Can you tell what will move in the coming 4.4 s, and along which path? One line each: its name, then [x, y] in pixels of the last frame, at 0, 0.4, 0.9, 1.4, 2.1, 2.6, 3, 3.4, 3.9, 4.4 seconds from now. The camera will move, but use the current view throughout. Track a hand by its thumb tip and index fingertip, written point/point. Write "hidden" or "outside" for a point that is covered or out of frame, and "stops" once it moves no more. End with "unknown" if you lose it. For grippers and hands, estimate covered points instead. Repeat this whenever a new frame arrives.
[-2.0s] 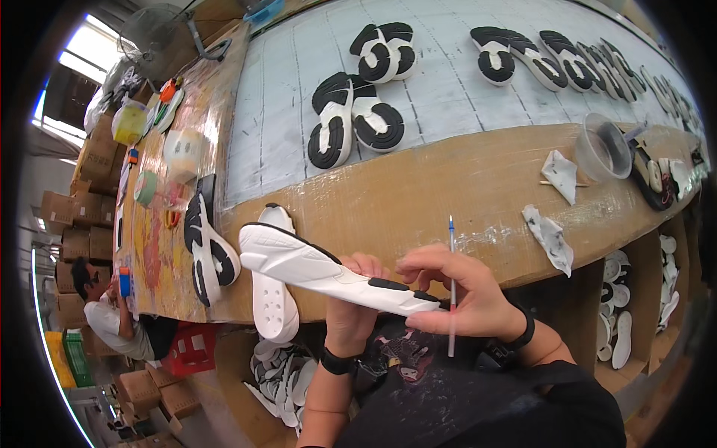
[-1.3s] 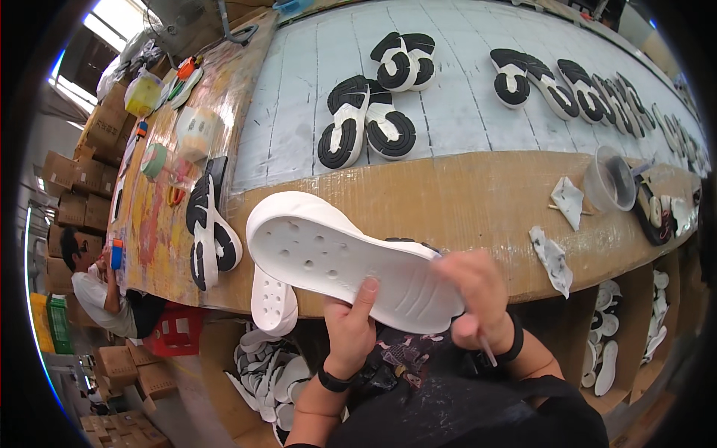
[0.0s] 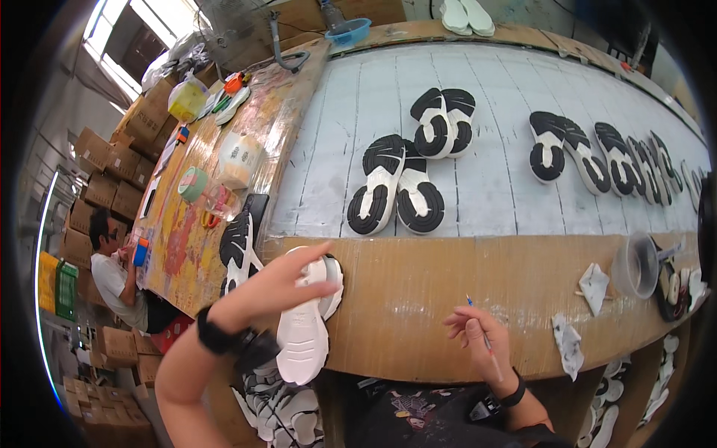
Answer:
thin pen with blue tip: [485, 339] [506, 333] [509, 345] [521, 358] [537, 377] [569, 374] [554, 369] [533, 362] [525, 347] [551, 341]
white shoe sole with black tread: [376, 185] [366, 178] [451, 161] [478, 164] [550, 240] [561, 210] [451, 345] [457, 322] [460, 254] [482, 282]
left hand: [337, 291]/[327, 251] [373, 215]/[337, 186] [393, 252]/[387, 227] [463, 203]/[428, 127] [515, 262]/[526, 233] [554, 224]/[560, 204] [349, 212]/[437, 221] [385, 227]/[423, 230] [439, 314]/[447, 278] [466, 305]/[456, 283]
right hand: [465, 323]/[454, 313] [487, 315]/[475, 305] [494, 303]/[471, 288] [500, 321]/[483, 313] [535, 358]/[529, 339] [580, 345]/[570, 326] [513, 365]/[470, 341] [500, 362]/[516, 343] [493, 351]/[509, 288] [521, 339]/[532, 291]

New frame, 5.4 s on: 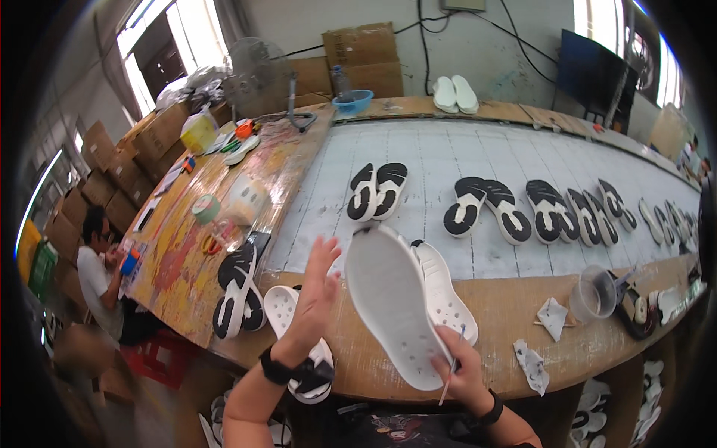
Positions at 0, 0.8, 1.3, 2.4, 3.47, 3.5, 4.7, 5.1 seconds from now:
thin pen with blue tip: [453, 366] [460, 368] hidden hidden [501, 361] [501, 363] [557, 346] [543, 389]
white shoe sole with black tread: [394, 305] [418, 304] [446, 307] [484, 308] [484, 308] [484, 308] hidden hidden
white shoe sole with black tread: [362, 193] [362, 193] [362, 193] [420, 225] [459, 283] [462, 286] [526, 298] [526, 298]
white shoe sole with black tread: [389, 189] [389, 189] [389, 189] [389, 189] [389, 189] [389, 189] [432, 194] [514, 296]
left hand: [342, 279]/[341, 246] [395, 301]/[414, 302] [438, 320]/[438, 314] [407, 282]/[408, 253] [441, 291]/[459, 287] [437, 291]/[457, 289] [411, 227]/[418, 220] [478, 241]/[462, 181]
right hand: [432, 360]/[437, 329] [426, 386]/[442, 318] [478, 342]/[468, 336] [491, 318]/[492, 283] [464, 368]/[494, 298] [459, 377]/[489, 303] [531, 333]/[531, 311] [519, 376]/[534, 340]

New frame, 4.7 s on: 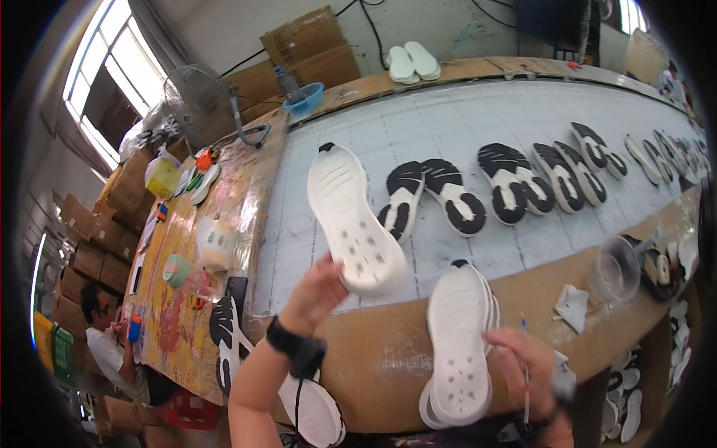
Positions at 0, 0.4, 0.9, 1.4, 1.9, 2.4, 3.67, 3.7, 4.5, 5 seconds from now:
thin pen with blue tip: [525, 372] [498, 432] [545, 404] [522, 422] [526, 393] [575, 359] outside [548, 444] [546, 395] [606, 369]
white shoe sole with black tread: [353, 221] [414, 364] [469, 325] [428, 339] [464, 370] stops
white shoe sole with black tread: [402, 199] [402, 199] [402, 199] [402, 199] [390, 201] [460, 212] [512, 355] [505, 352] [479, 375] [479, 375]
white shoe sole with black tread: [454, 197] [454, 197] [454, 197] [454, 197] [454, 197] [454, 197] hidden hidden [407, 199] [440, 191]
left hand: [340, 262]/[355, 243] [338, 351]/[318, 268] [453, 415]/[438, 330] [427, 350]/[444, 328] [398, 246]/[375, 217] [415, 285]/[439, 246] [464, 316]/[483, 286] [458, 311]/[479, 284] [453, 238]/[424, 206] [369, 273]/[399, 195]
right hand: [494, 359]/[492, 334] [472, 417]/[478, 392] [513, 400]/[497, 350] [486, 418]/[482, 390] [494, 387]/[489, 377] [551, 344]/[545, 309] outside/[554, 395] outside/[544, 400] [514, 408]/[502, 388] [596, 341]/[585, 283]

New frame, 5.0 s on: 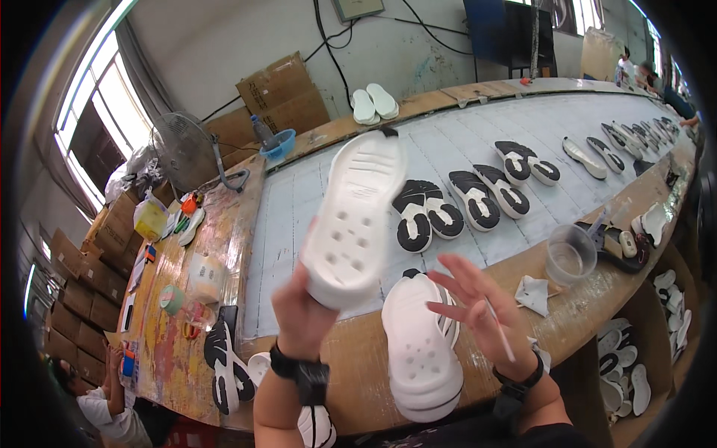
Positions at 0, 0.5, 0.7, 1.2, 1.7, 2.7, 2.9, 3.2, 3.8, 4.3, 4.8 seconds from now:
thin pen with blue tip: [496, 323] [525, 398] [548, 384] [490, 372] hidden hidden hidden hidden [499, 339] [508, 338] [520, 336]
white shoe sole with black tread: [421, 414] [421, 414] [421, 414] [421, 414] [421, 414] [457, 340] [468, 335] [474, 332] [476, 337] [486, 346] [493, 342]
white shoe sole with black tread: hidden [424, 410] [424, 410] [424, 410] [424, 410] [429, 352] [442, 350] [445, 352] [451, 352] [470, 354] [475, 355]
white shoe sole with black tread: hidden [424, 402] [424, 402] [424, 402] [424, 402] [402, 368] [418, 364] [423, 367] [429, 366] [454, 373] [451, 376]
white shoe sole with black tread: [423, 365] [423, 365] [423, 365] [423, 365] [423, 365] [399, 377] [419, 376] [421, 376] [431, 375] [460, 379] [435, 391]
white shoe sole with black tread: [420, 342] [420, 342] [420, 342] [420, 342] [420, 342] [364, 391] [390, 393] [394, 392] [401, 393] [421, 403] [404, 419]
white shoe sole with black tread: [353, 218] [399, 309] [437, 273] [389, 284] [426, 324] [340, 388] [373, 397] [378, 398] [382, 399] [397, 410] [377, 427]
left hand: [305, 263]/[327, 223] [232, 199]/[294, 163] [246, 139]/[356, 130] [366, 286]/[380, 256] [415, 326]/[423, 307] [322, 398]/[354, 393] [370, 404]/[387, 401] [375, 402]/[388, 393] [378, 401]/[391, 389] [398, 406]/[413, 396] [376, 403]/[405, 392]
right hand: [473, 300]/[456, 260] [489, 383]/[488, 358] [515, 365]/[511, 309] [425, 403]/[439, 343] [472, 337]/[468, 317] [452, 357]/[452, 353] [465, 348]/[464, 342] [481, 333]/[473, 333] [471, 342]/[464, 308] [475, 345]/[463, 341] [485, 352]/[466, 320]

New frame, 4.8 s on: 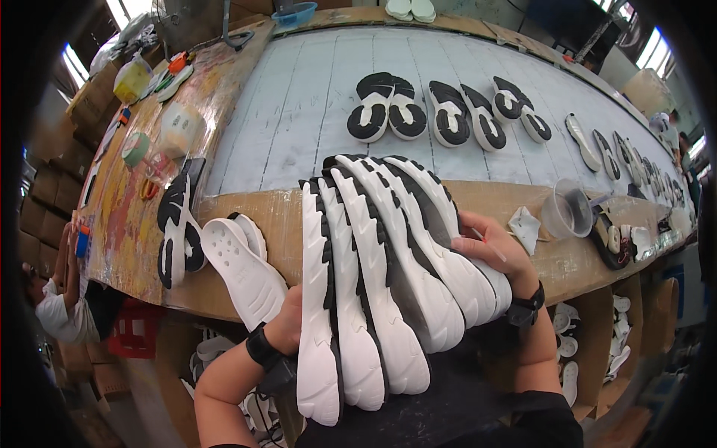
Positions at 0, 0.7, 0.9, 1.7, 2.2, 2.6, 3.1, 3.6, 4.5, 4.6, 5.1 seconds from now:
thin pen with blue tip: [490, 246] [516, 284] [525, 297] [496, 248] [509, 253] [522, 258] hidden hidden [503, 292] [506, 299] [497, 316]
white shoe sole with black tread: [462, 241] [522, 211] [475, 244] [534, 276] stops
white shoe sole with black tread: [439, 249] [486, 284] [481, 277] [466, 254] [465, 296] [476, 248] [431, 230] [460, 215] [533, 232] [538, 241] [535, 318]
white shoe sole with black tread: [412, 260] [424, 246] [428, 263] [440, 319] [437, 319] [445, 232] [404, 221] [432, 191] [496, 189] [504, 195] [497, 312]
white shoe sole with black tread: [381, 286] [389, 296] [422, 288] [426, 254] [423, 268] [418, 247] [379, 222] [400, 187] [446, 181] [457, 186] [438, 324]
white shoe sole with black tread: [350, 297] [358, 304] [368, 298] [400, 277] [396, 286] [395, 264] [370, 249] [384, 215] [401, 183] [404, 188] [374, 324]
white shoe sole with black tread: [318, 302] [326, 309] [328, 306] [365, 273] [358, 287] [365, 268] [349, 267] [347, 228] [366, 239] [370, 249] [326, 373]
left hand: [325, 270]/[357, 267] [338, 271]/[374, 263] [329, 264]/[372, 256] [365, 237]/[386, 245] [359, 252]/[375, 255] [368, 273]/[401, 232] [341, 261]/[381, 224] [348, 234]/[335, 163] [383, 329]/[377, 270] [388, 337]/[366, 267] [410, 390]/[402, 322]
right hand: [453, 247]/[439, 210] [516, 244]/[527, 182] [482, 287]/[480, 221] [451, 263]/[480, 221] [440, 263]/[431, 261] [505, 229]/[462, 207] [437, 217]/[420, 216] [440, 228]/[426, 201] [474, 286]/[460, 220] [476, 297]/[466, 218] [466, 321]/[446, 272]

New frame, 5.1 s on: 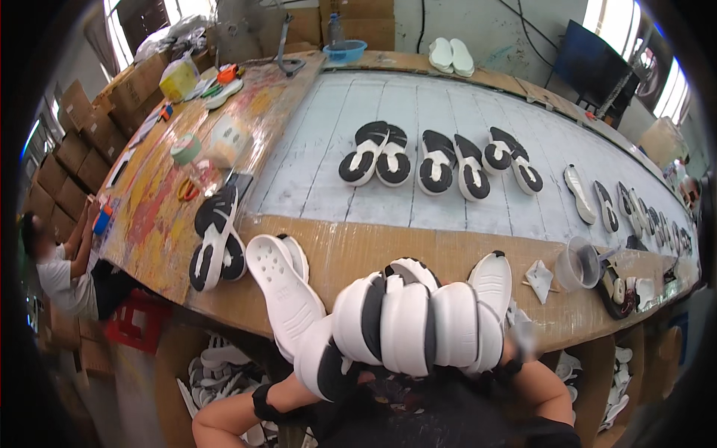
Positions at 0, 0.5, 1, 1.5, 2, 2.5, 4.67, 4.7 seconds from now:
thin pen with blue tip: [457, 332] [441, 343] [419, 357] [480, 352] [477, 353] [460, 359] [490, 288] [490, 288]
white shoe sole with black tread: [492, 293] [492, 293] [492, 293] [462, 309] [389, 301] [394, 280] [311, 284] [311, 284]
white shoe sole with black tread: [363, 153] [363, 153] [363, 153] [363, 153] [363, 153] [363, 153] [323, 148] [324, 148]
left hand: [381, 378]/[381, 323] [352, 378]/[374, 305] [194, 393]/[198, 368] [416, 330]/[414, 308] [391, 322]/[407, 315] [413, 321]/[403, 302] [328, 180]/[326, 153] [324, 176]/[321, 150]
right hand: [435, 335]/[424, 296] [380, 328]/[387, 256] [382, 365]/[368, 331] [462, 346]/[474, 316] [458, 342]/[442, 315] [440, 343]/[442, 331] [481, 272]/[464, 271] [480, 272]/[464, 272]

